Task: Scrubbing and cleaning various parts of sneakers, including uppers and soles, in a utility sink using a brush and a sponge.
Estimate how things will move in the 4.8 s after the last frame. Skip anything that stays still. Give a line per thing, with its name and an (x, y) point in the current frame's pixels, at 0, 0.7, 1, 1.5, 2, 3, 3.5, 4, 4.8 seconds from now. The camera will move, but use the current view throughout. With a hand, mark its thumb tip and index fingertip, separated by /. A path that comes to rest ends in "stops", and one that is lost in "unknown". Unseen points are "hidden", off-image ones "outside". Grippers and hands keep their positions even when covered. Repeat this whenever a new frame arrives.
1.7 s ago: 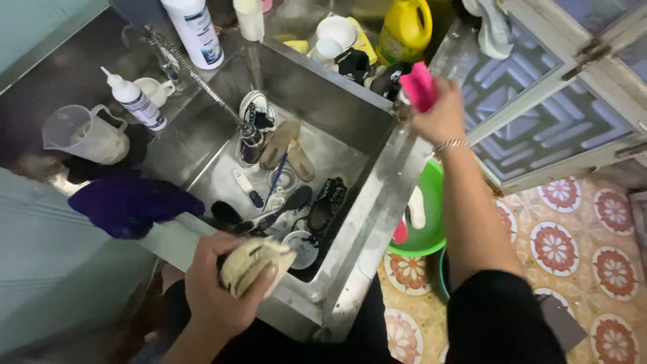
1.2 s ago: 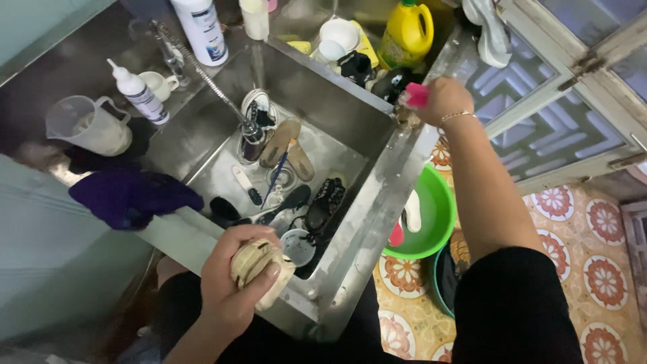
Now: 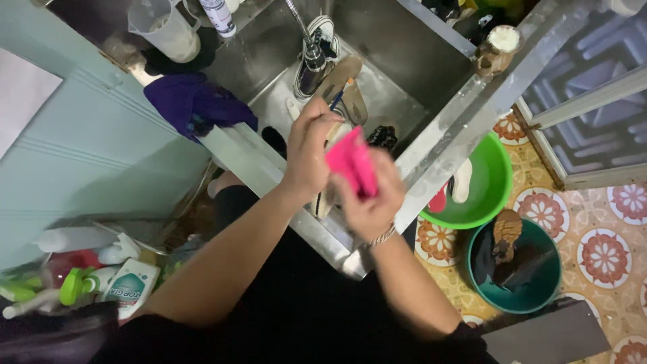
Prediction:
pink scrub brush: (354, 162) (351, 179) (350, 179) (351, 181) (362, 171) (433, 164) (453, 171) (444, 176) (525, 45)
black patterned sneaker with cream sole: (328, 168) (327, 165) (325, 165) (328, 163) (329, 168) (371, 190) (382, 193) (377, 197) (386, 211)
left hand: (340, 132)/(339, 122) (326, 127)/(330, 129) (321, 124)/(330, 128) (320, 125)/(327, 135) (334, 139)/(339, 136) (385, 120)/(402, 143) (415, 119)/(424, 151) (415, 119)/(423, 146) (399, 226)/(397, 174)
right hand: (333, 175)/(357, 153) (334, 189)/(353, 169) (332, 189)/(352, 169) (333, 192)/(354, 171) (342, 182)/(365, 163) (413, 176)/(432, 157) (434, 180)/(455, 155) (429, 190)/(451, 167) (508, 48)/(537, 48)

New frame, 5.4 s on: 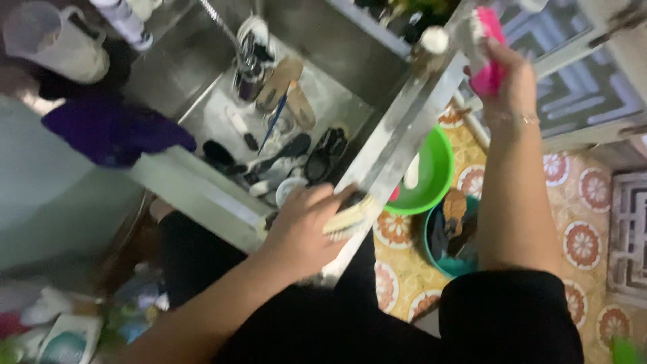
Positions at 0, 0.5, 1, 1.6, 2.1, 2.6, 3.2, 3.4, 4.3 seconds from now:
pink scrub brush: (486, 53) (397, 198) (366, 213) (348, 225) (344, 215) (287, 226) (279, 258) (289, 239) (263, 268)
black patterned sneaker with cream sole: (336, 220) (316, 209) (293, 190) (284, 189) (273, 188) (247, 211) (247, 205) (249, 205) (243, 210)
left hand: (347, 237)/(352, 187) (350, 217)/(359, 183) (350, 214)/(347, 182) (341, 215)/(343, 186) (318, 230)/(315, 185) (265, 254)/(240, 217) (271, 264)/(252, 219) (273, 268)/(256, 218) (265, 254)/(245, 228)
right hand: (488, 44)/(476, 42) (381, 212)/(394, 180) (349, 220)/(365, 202) (337, 228)/(355, 213) (331, 216)/(346, 204) (271, 242)/(283, 222) (268, 264)/(272, 242) (274, 258)/(279, 233) (259, 269)/(259, 243)

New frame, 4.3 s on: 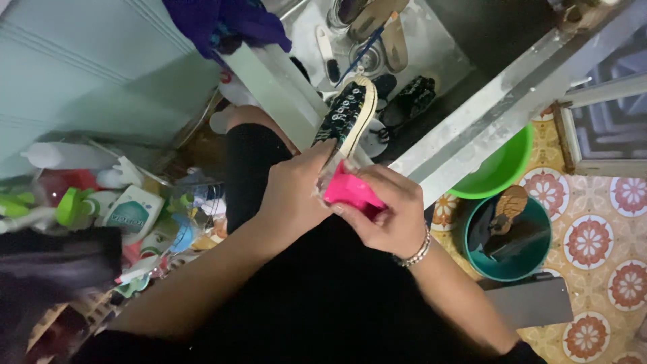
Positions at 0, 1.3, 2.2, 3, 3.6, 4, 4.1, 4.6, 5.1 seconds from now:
pink scrub brush: (353, 192) (413, 142) (412, 143) (409, 154) (388, 176) (414, 145) (372, 186) (417, 142) (382, 173)
black patterned sneaker with cream sole: (345, 129) (352, 179) (354, 179) (355, 181) (355, 178) (356, 177) (351, 174) stops
left hand: (351, 182)/(340, 149) (335, 222)/(343, 181) (337, 219)/(345, 189) (335, 229)/(346, 185) (337, 220)/(346, 180) (339, 221)/(347, 185) (338, 216)/(344, 190) (338, 217)/(345, 188) (335, 219)/(345, 184)
right hand: (347, 192)/(357, 166) (390, 158)/(403, 146) (392, 157)/(401, 140) (389, 183)/(390, 161) (377, 186)/(379, 166) (392, 157)/(398, 143) (368, 186)/(370, 160) (391, 160)/(400, 147) (364, 191)/(373, 157)

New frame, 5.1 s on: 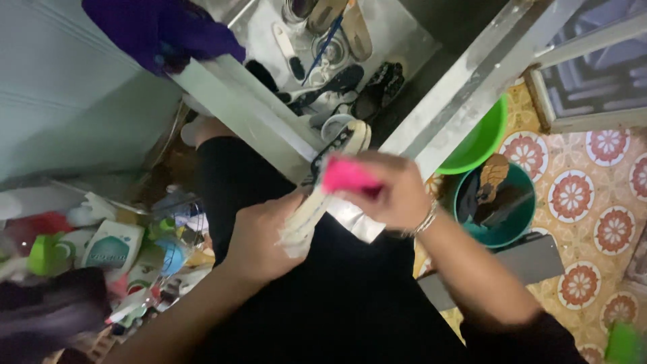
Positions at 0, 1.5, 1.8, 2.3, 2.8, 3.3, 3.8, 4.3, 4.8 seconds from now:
pink scrub brush: (350, 176) (393, 118) (424, 135) (418, 145) (427, 135) (399, 159) (433, 145) (437, 149) (419, 175)
black patterned sneaker with cream sole: (319, 184) (289, 115) (347, 147) (362, 162) (363, 158) (358, 157) (369, 165) (375, 173) (361, 180)
left hand: (310, 228)/(315, 191) (296, 157)/(285, 130) (329, 155)/(325, 132) (369, 188)/(350, 149) (367, 182)/(350, 151) (364, 182)/(349, 150) (368, 192)/(363, 163) (361, 202)/(367, 159) (366, 207)/(365, 180)
right hand: (334, 197)/(339, 160) (381, 122)/(400, 98) (413, 136)/(427, 115) (402, 156)/(419, 135) (404, 155)/(418, 134) (389, 171)/(399, 144) (415, 156)/(432, 142) (417, 163)/(430, 148) (409, 182)/(423, 160)

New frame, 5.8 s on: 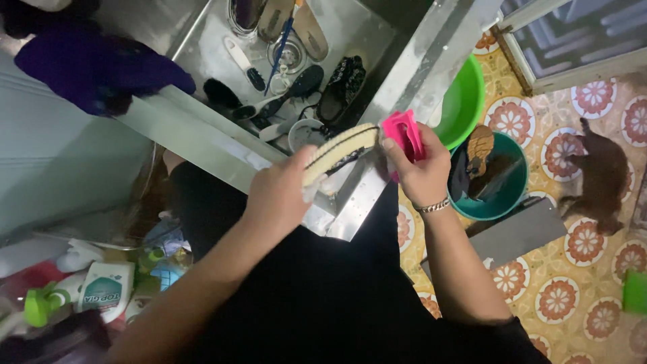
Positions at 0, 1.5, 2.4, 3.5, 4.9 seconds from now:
pink scrub brush: (402, 140) (357, 160) (356, 161) (332, 176) (409, 87)
black patterned sneaker with cream sole: (332, 157) (325, 177) (325, 180) (324, 156) (330, 169)
left hand: (318, 184)/(315, 156) (321, 187)/(323, 153) (325, 188)/(324, 155) (310, 196)/(308, 158) (298, 212)/(305, 170)
right hand: (386, 142)/(398, 125) (347, 171)/(358, 147) (346, 168)/(358, 149) (327, 188)/(332, 166) (390, 99)/(411, 85)

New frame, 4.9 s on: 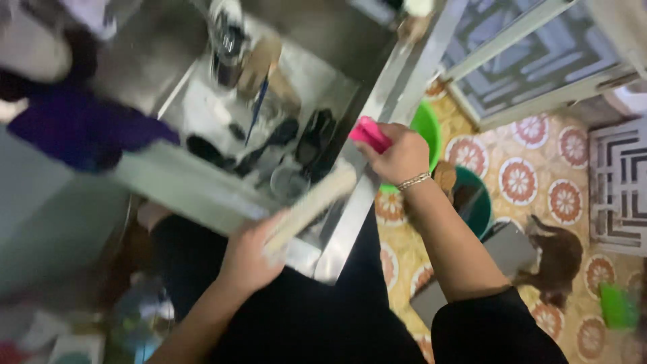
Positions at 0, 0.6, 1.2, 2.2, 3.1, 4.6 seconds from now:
pink scrub brush: (370, 134) (426, 3) (455, 63) (366, 190) (392, 172) (383, 188)
black patterned sneaker with cream sole: (309, 207) (319, 208) (327, 195) (328, 198) (327, 197) (328, 205)
left hand: (282, 250)/(287, 209) (328, 217)/(311, 193) (334, 206)/(334, 179) (347, 197)/(346, 171) (346, 196)/(344, 173) (352, 204)/(351, 180)
right hand: (356, 144)/(371, 133) (419, 14)/outside (456, 67)/(456, 46) (352, 202)/(369, 182) (369, 182)/(383, 168) (368, 205)/(373, 184)

